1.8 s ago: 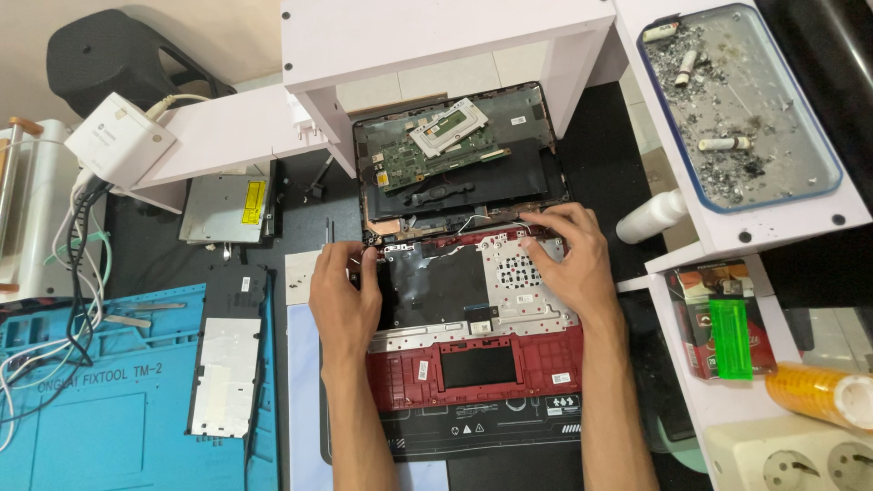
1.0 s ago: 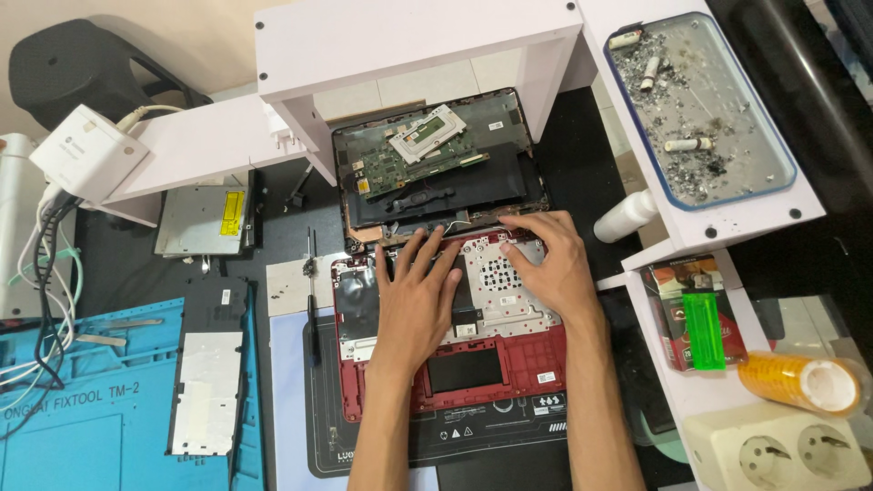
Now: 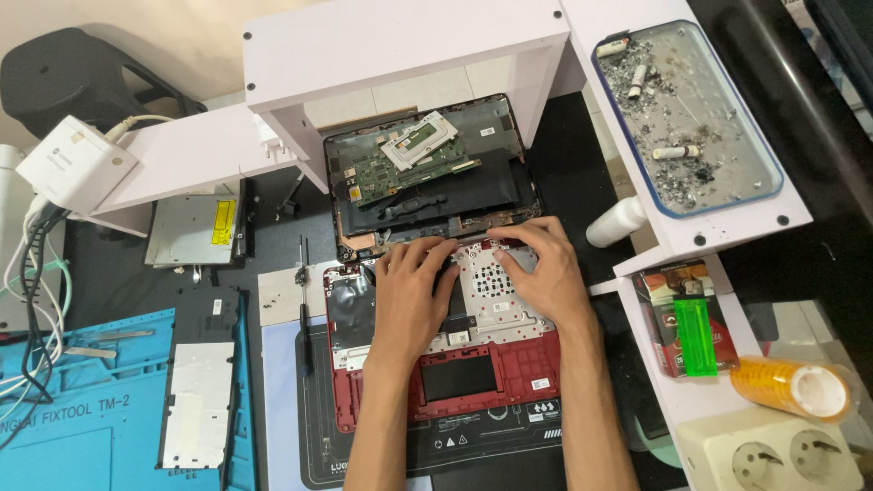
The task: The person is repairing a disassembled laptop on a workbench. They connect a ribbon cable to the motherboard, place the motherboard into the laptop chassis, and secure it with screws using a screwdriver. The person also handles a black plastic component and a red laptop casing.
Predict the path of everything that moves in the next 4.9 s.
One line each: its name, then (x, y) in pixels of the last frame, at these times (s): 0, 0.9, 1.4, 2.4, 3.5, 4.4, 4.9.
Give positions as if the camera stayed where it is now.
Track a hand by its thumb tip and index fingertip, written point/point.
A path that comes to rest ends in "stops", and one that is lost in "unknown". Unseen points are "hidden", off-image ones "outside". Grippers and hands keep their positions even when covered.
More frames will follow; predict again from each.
left hand: (455, 269)/(453, 243) (460, 250)/(467, 241) (456, 251)/(467, 239) (450, 253)/(469, 242) (450, 252)/(465, 236) (455, 254)/(472, 235) (461, 249)/(473, 234)

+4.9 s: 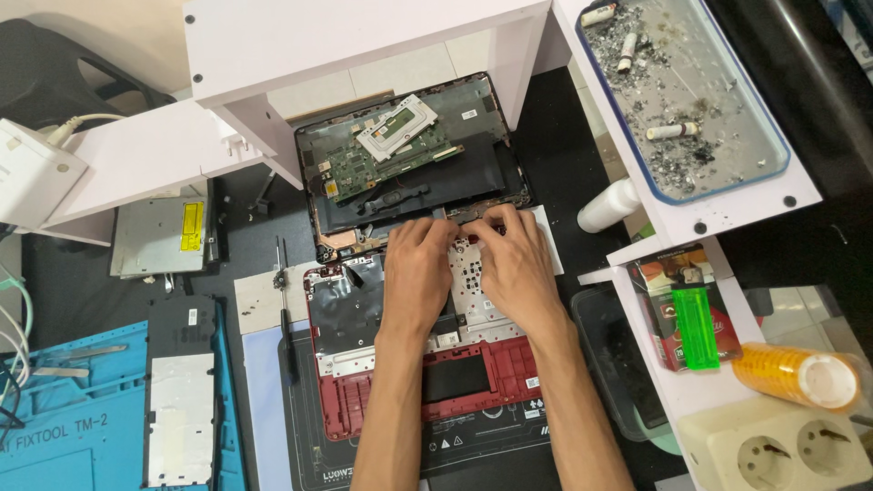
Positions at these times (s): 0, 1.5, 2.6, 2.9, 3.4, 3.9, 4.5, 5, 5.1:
right hand: (487, 250)/(468, 232) (485, 246)/(485, 214) (489, 244)/(481, 223) (485, 242)/(475, 221) (487, 252)/(463, 218) (482, 250)/(464, 230) stops

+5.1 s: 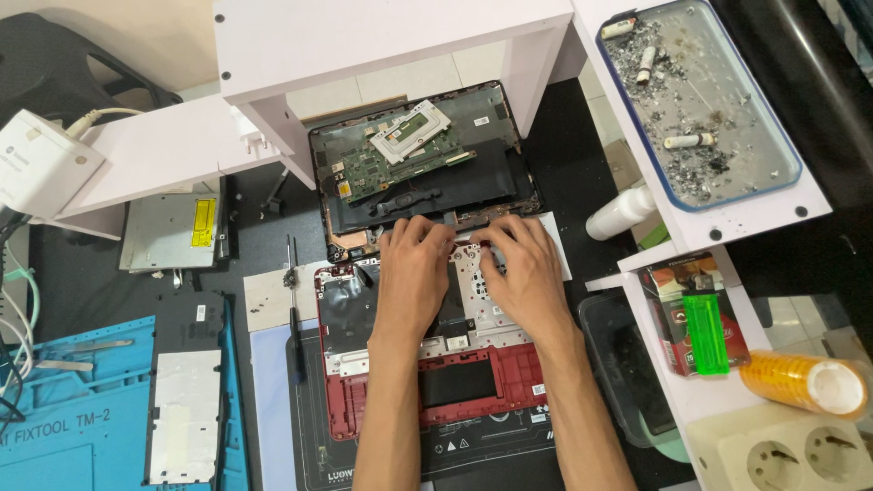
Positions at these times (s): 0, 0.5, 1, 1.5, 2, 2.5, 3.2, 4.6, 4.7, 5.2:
thin black and white wires: (462, 241) (467, 241) (464, 242) (458, 244) (456, 246) (461, 245) (440, 255) (443, 254) (443, 256) (429, 264)
left hand: (445, 246)/(449, 237) (446, 257)/(458, 240) (440, 255)/(453, 246) (441, 246)/(446, 239) (438, 252)/(446, 249) (446, 255)/(453, 250) (402, 252)/(410, 246) (426, 256)/(415, 258) (425, 270)/(414, 268) (391, 293)/(380, 296)

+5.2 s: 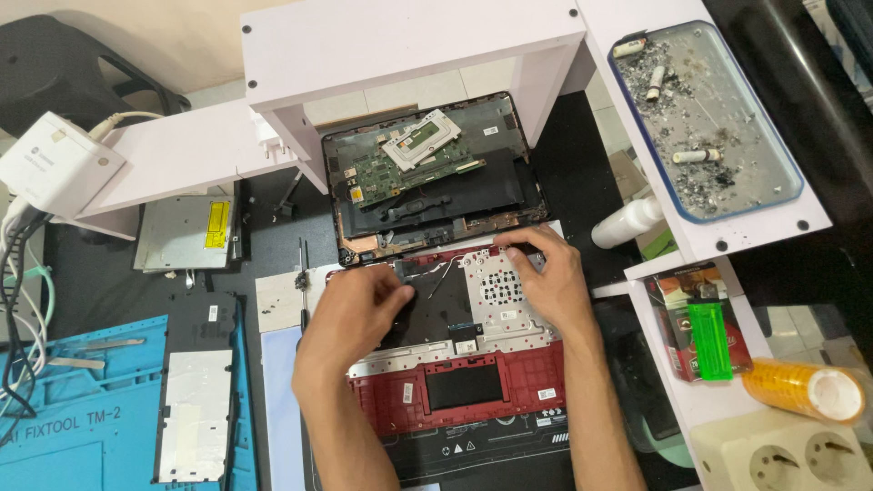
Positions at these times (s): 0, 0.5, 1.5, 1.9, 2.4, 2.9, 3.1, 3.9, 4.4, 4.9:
left hand: (407, 293)/(397, 295) (342, 291)/(332, 271) (359, 335)/(338, 317) (359, 337)/(337, 318) (361, 340)/(346, 320) (357, 344)/(340, 327) (355, 345)/(334, 330) (388, 304)/(368, 275) (343, 243)/(343, 225) (351, 205)/(345, 184)
right hand: (511, 253)/(501, 238) (541, 252)/(528, 229) (549, 266)/(544, 241) (553, 300)/(545, 262) (556, 303)/(545, 279) (552, 305)/(539, 283) (552, 306)/(539, 284) (553, 306)/(542, 283) (529, 274)/(521, 247) (486, 194)/(483, 163)

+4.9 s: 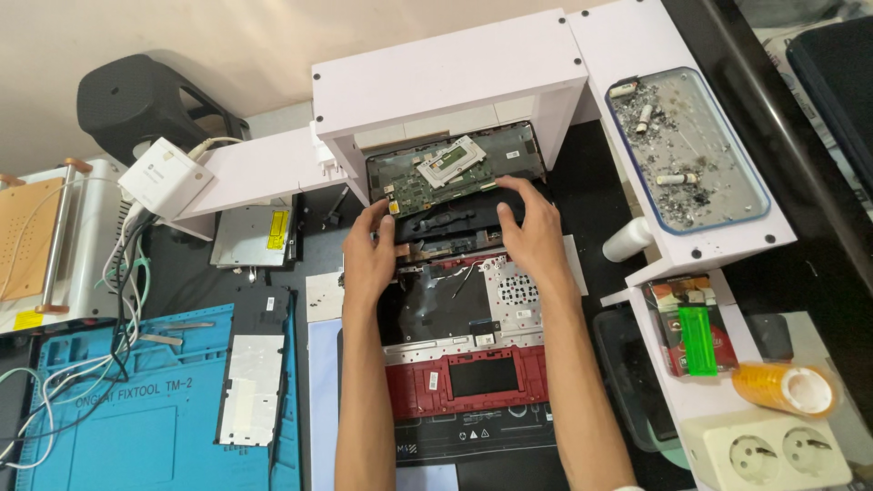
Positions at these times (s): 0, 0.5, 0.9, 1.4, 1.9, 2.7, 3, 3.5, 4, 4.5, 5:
green motherboard: (438, 181) (437, 179) (444, 185) (445, 188) (450, 198) (449, 227) (450, 233) (448, 237) (449, 237) (451, 244) (461, 276)
left hand: (388, 213)/(384, 195) (391, 201)/(388, 194) (391, 210)/(389, 201) (391, 215)/(386, 205) (392, 228)/(386, 216) (395, 271)/(379, 245) (389, 267)/(377, 241) (384, 266)/(379, 245) (385, 269)/(378, 247) (386, 273)/(376, 263) (385, 281)/(383, 269)
right hand: (502, 206)/(500, 180) (487, 180)/(494, 155) (494, 183)/(502, 161) (502, 188)/(508, 175) (509, 205)/(515, 191) (514, 261)/(512, 222) (514, 268)/(513, 231) (511, 269)/(510, 232) (512, 270)/(510, 233) (513, 264)/(517, 242) (520, 258)/(520, 252)

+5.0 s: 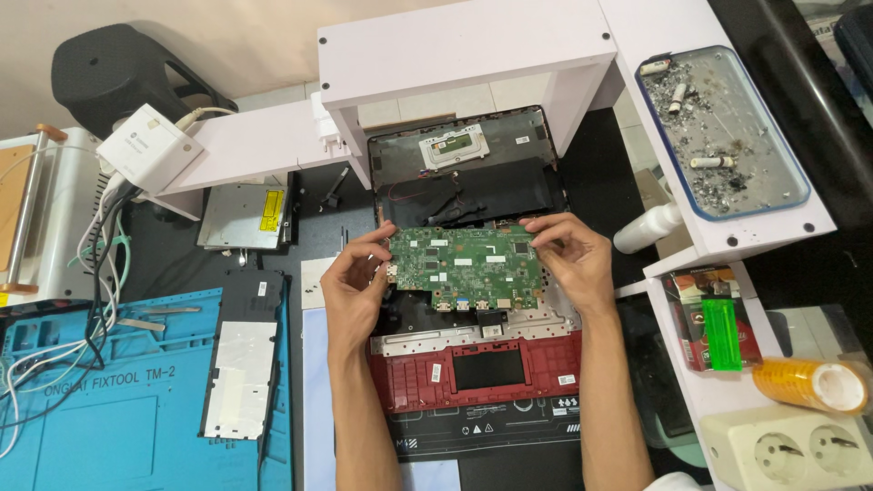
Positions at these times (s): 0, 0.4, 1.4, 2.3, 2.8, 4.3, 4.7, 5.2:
green motherboard: (467, 267) (468, 267) (468, 266) (442, 235) (383, 231) (400, 310) (402, 310) (409, 308)
left hand: (388, 269)/(388, 256) (391, 269)/(390, 259) (391, 271)/(391, 260) (378, 258)/(374, 242) (306, 253)/(319, 249) (335, 281)/(349, 290) (335, 283)/(350, 291) (343, 285)/(356, 294)
right hand: (531, 249)/(532, 243) (532, 248)/(534, 243) (533, 249)/(534, 244) (513, 256)/(512, 235) (500, 259)/(497, 230) (486, 260)/(480, 245) (487, 257)/(489, 248) (489, 251)/(493, 246)

